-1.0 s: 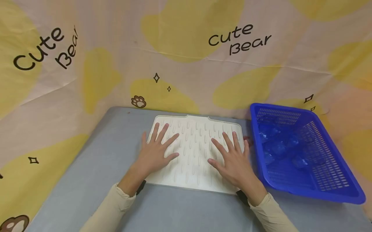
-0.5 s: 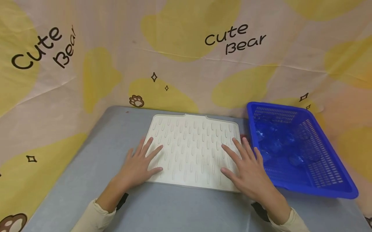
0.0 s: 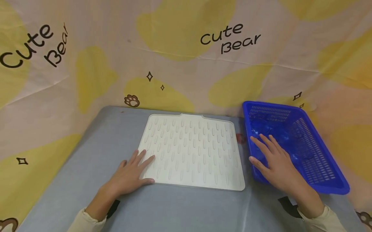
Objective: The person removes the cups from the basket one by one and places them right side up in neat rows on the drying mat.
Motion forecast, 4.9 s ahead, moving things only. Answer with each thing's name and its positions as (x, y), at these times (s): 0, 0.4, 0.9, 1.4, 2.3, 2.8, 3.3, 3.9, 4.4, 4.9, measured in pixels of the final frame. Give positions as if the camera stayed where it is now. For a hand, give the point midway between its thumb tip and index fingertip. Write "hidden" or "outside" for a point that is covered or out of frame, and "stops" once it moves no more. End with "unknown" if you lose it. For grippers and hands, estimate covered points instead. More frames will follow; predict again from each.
clear blue cup: hidden hidden hidden (267, 144) (271, 142) (268, 136) (263, 126) (227, 125) (200, 126) (186, 126)
right hand: (248, 149) (258, 147) (258, 145) (262, 148) (264, 142) (262, 135) (257, 126) (221, 123) (196, 124) (182, 124)

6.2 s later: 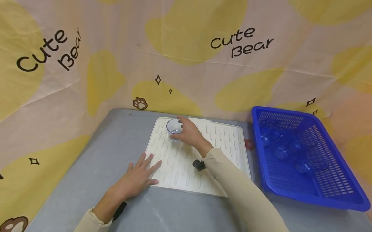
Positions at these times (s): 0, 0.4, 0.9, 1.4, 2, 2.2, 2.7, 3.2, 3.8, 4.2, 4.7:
right hand: (171, 126) (169, 126) (171, 126) (187, 130) (238, 123) (252, 124) (270, 130) (281, 137) (281, 146) stops

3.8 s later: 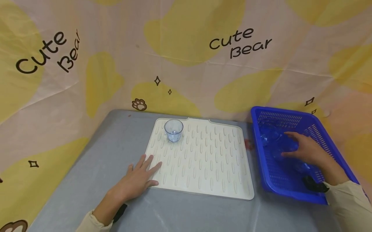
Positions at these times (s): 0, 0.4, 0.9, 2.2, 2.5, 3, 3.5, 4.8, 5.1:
clear blue cup: (284, 148) (285, 150) (287, 148) (275, 131) (274, 129) (245, 128) (221, 128) (196, 133) (194, 133)
right hand: (281, 145) (283, 149) (282, 147) (269, 131) (267, 127) (241, 125) (216, 126) (192, 131) (191, 130)

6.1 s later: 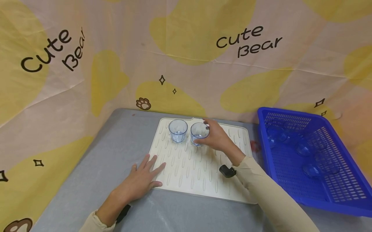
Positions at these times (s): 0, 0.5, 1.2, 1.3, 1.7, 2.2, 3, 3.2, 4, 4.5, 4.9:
clear blue cup: (273, 137) (273, 137) (273, 137) (273, 137) (273, 137) (277, 135) (281, 144) (281, 144) (288, 140) (286, 129) (269, 126)
right hand: (197, 129) (214, 119) (265, 117) (269, 123) (271, 130) (272, 133) (274, 143) (274, 143) (280, 137) (279, 125) (264, 121)

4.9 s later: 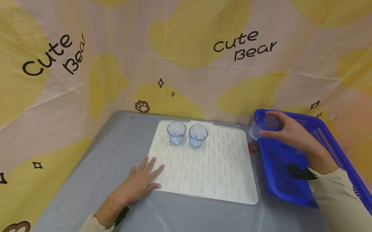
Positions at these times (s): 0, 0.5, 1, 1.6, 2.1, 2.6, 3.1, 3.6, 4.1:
clear blue cup: (264, 127) (236, 130) (224, 134) (221, 135) (222, 138) stops
right hand: (261, 122) (232, 127) (221, 131) (219, 133) (219, 136) (218, 136) (216, 136) (218, 132) (255, 127)

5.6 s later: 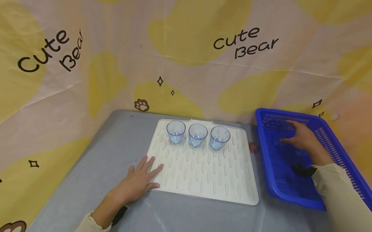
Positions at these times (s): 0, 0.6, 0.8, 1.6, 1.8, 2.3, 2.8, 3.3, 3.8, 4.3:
clear blue cup: (285, 132) (282, 133) (282, 134) (282, 132) (282, 131) (280, 128) (269, 135) (207, 142) (190, 146) (181, 152)
right hand: (282, 131) (278, 133) (279, 133) (277, 130) (277, 128) (275, 124) (264, 131) (203, 140) (184, 144) (175, 151)

